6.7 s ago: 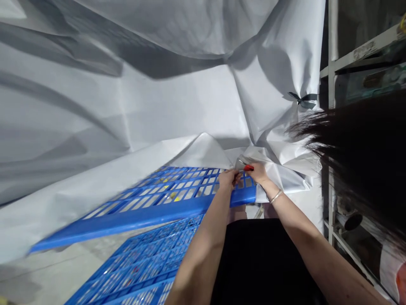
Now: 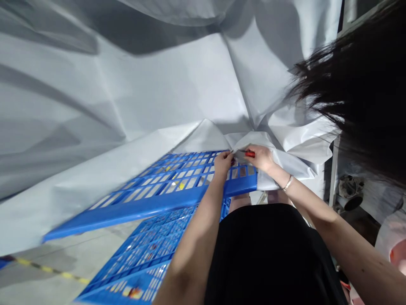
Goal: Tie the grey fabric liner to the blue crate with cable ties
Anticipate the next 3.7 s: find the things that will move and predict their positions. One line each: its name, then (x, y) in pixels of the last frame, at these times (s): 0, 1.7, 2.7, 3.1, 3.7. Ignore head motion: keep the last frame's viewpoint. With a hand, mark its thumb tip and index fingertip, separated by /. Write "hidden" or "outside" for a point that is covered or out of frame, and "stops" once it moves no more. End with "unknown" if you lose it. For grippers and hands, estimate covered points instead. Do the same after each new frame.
red-handled scissors: (249, 153) (249, 143) (250, 147) (251, 146) (253, 160)
grey fabric liner: (184, 89) (190, 90) (190, 95) stops
left hand: (235, 155)/(233, 156) (238, 152)/(239, 150) (243, 154)/(246, 149) (242, 152)/(242, 152) (241, 149)/(239, 155)
right hand: (245, 156)/(244, 152) (248, 149)/(247, 149) (247, 157)/(248, 154) (252, 154)/(251, 152) (254, 150)/(246, 159)

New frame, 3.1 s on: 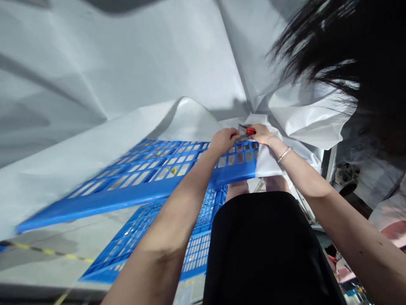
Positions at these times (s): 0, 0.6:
red-handled scissors: (249, 130) (251, 145)
right hand: (250, 139)/(248, 137) (252, 135)/(244, 144)

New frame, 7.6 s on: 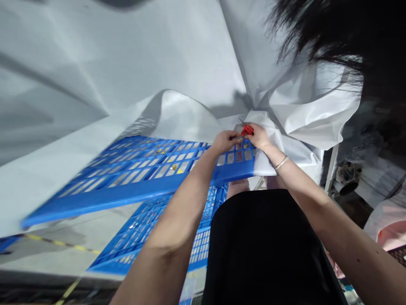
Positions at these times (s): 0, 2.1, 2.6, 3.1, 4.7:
red-handled scissors: hidden hidden hidden (251, 131) (242, 143)
grey fabric liner: (176, 58) (158, 55) (154, 54) (152, 51) (160, 52)
left hand: (242, 141)/(241, 140) (236, 154)/(238, 153) (234, 152)/(235, 155) (235, 149)/(237, 148) (235, 148)/(237, 150)

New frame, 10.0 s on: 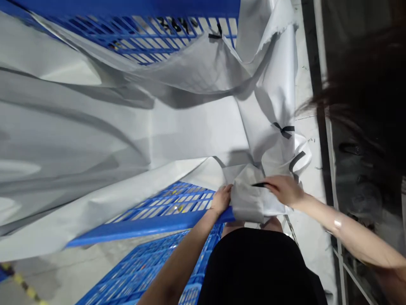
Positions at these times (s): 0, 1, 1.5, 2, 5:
black tie strip: (260, 185) (248, 183) (247, 182) (247, 185) (242, 190)
left hand: (230, 196)/(235, 196) (233, 195)/(236, 196) (234, 195)/(237, 195) (236, 197)/(237, 197) (239, 195)/(241, 194)
right hand: (256, 183)/(251, 184) (247, 185)/(246, 186) (244, 187)/(245, 186) (246, 189)/(246, 190) (242, 192)/(242, 194)

